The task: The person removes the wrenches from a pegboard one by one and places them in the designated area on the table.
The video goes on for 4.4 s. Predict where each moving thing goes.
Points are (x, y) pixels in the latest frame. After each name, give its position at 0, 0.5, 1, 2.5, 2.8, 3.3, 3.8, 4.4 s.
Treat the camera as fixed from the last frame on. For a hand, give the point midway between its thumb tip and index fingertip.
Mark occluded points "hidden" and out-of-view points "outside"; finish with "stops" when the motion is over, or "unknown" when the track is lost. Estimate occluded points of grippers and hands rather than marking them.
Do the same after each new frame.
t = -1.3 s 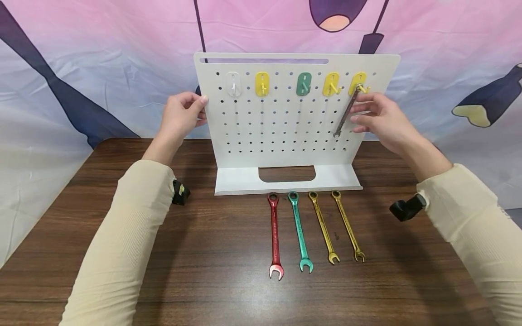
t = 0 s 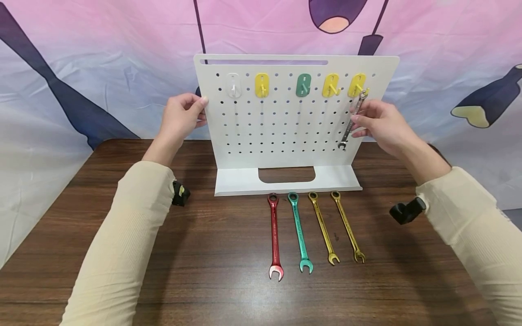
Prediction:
small silver wrench: (353, 120) (357, 122) (360, 125) (371, 122) (372, 126) (372, 151) (372, 183) (366, 214)
right hand: (346, 116) (349, 121) (353, 120) (365, 109) (366, 113) (364, 143) (366, 176) (360, 208)

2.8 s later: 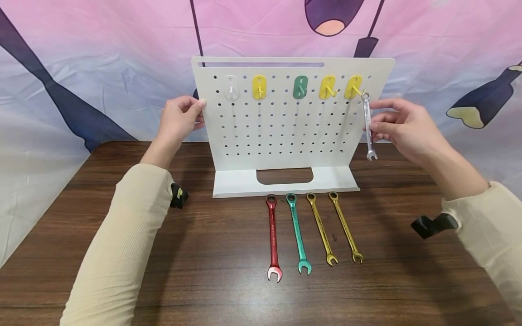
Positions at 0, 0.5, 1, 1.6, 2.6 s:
small silver wrench: (369, 127) (368, 152) (369, 184) (364, 215) hidden
right hand: (362, 114) (361, 144) (363, 177) (358, 209) unknown

